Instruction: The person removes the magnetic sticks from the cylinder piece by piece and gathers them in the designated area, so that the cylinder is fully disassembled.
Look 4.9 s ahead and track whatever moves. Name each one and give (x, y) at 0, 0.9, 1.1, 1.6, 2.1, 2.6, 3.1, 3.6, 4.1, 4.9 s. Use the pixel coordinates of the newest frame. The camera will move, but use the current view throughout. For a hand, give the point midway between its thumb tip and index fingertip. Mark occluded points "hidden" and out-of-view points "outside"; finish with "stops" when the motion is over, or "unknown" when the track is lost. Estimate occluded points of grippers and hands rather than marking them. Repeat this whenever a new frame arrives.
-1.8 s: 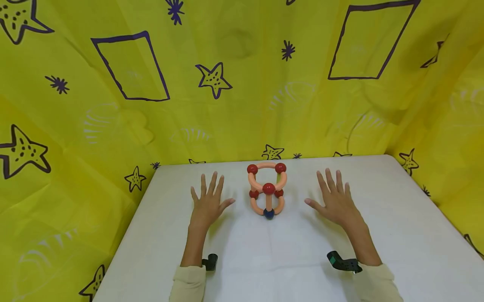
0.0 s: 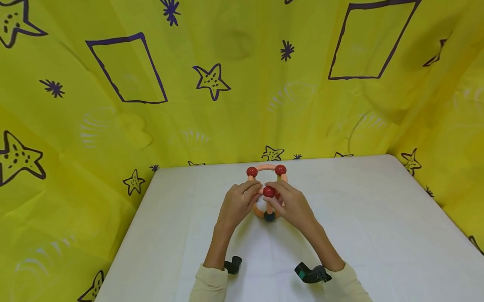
left hand: (265, 191) (265, 192) (265, 192) (265, 191) (264, 193) (263, 195) (262, 196) (260, 194) (249, 173) (256, 171)
right hand: (269, 194) (269, 194) (269, 194) (269, 194) (270, 194) (270, 193) (270, 193) (270, 192) (292, 188) (272, 204)

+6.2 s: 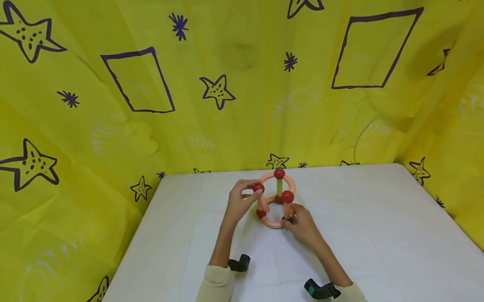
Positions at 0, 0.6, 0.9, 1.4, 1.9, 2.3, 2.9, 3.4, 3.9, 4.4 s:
curved peach magnetic stick: (263, 202) (265, 205) (267, 204) (273, 203) (274, 203) (273, 203) (273, 203) (275, 203) (277, 205) (281, 207)
left hand: (265, 186) (264, 192) (263, 194) (267, 198) stops
right hand: (289, 221) (290, 210) (291, 208) (293, 206) (297, 212) (280, 208) (272, 202) (272, 201) (272, 202) (275, 205)

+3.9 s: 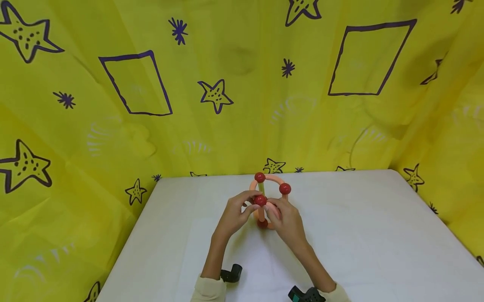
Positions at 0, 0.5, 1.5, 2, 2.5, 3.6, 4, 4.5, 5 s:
curved peach magnetic stick: (273, 209) (278, 212) (318, 221) (321, 219) stops
right hand: (269, 206) (272, 210) (315, 216) (322, 214) (325, 214) (310, 205) (293, 210) (287, 212) (286, 211)

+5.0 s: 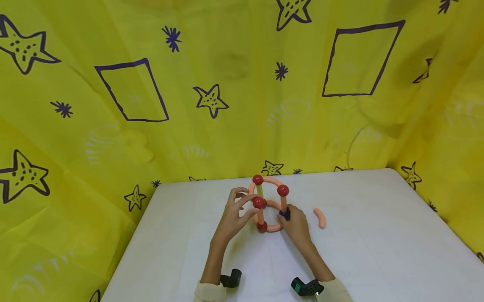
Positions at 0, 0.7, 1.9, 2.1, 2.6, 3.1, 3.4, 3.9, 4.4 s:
magnetic stick-and-ball cylinder: (268, 204) (267, 206) (262, 212) stops
red magnetic ball: (259, 203) (262, 207) (267, 213) stops
straight peach magnetic stick: (261, 216) (264, 221) (269, 227) stops
left hand: (262, 204) (265, 210) (269, 217) (268, 218) (266, 217) (265, 218) (265, 218) stops
right hand: (284, 213) (282, 211) (288, 204) (286, 205) (267, 216) stops

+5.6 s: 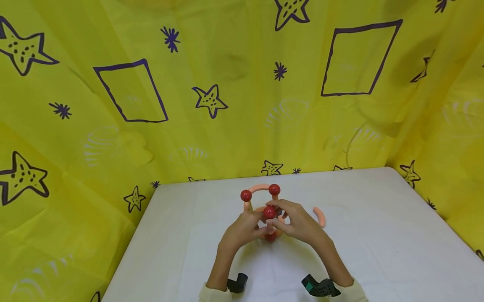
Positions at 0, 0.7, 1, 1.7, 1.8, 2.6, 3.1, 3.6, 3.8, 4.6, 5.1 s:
red magnetic ball: (270, 212) (268, 214) (269, 214) (269, 209) (270, 209) (284, 195) (296, 189) (292, 185) stops
right hand: (271, 215) (269, 218) (269, 218) (271, 213) (271, 213) (286, 197) (299, 189) (295, 186) stops

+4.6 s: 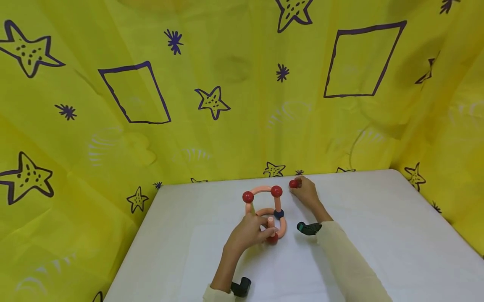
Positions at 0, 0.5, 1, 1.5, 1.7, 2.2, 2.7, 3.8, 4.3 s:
straight peach magnetic stick: (271, 225) (271, 225) (272, 225) (272, 225) (271, 225) (271, 226) (272, 228) (286, 227) (286, 227)
right hand: (297, 185) (298, 184) (309, 175) (298, 191) (284, 209) (273, 223) (274, 223) (282, 233) (281, 234)

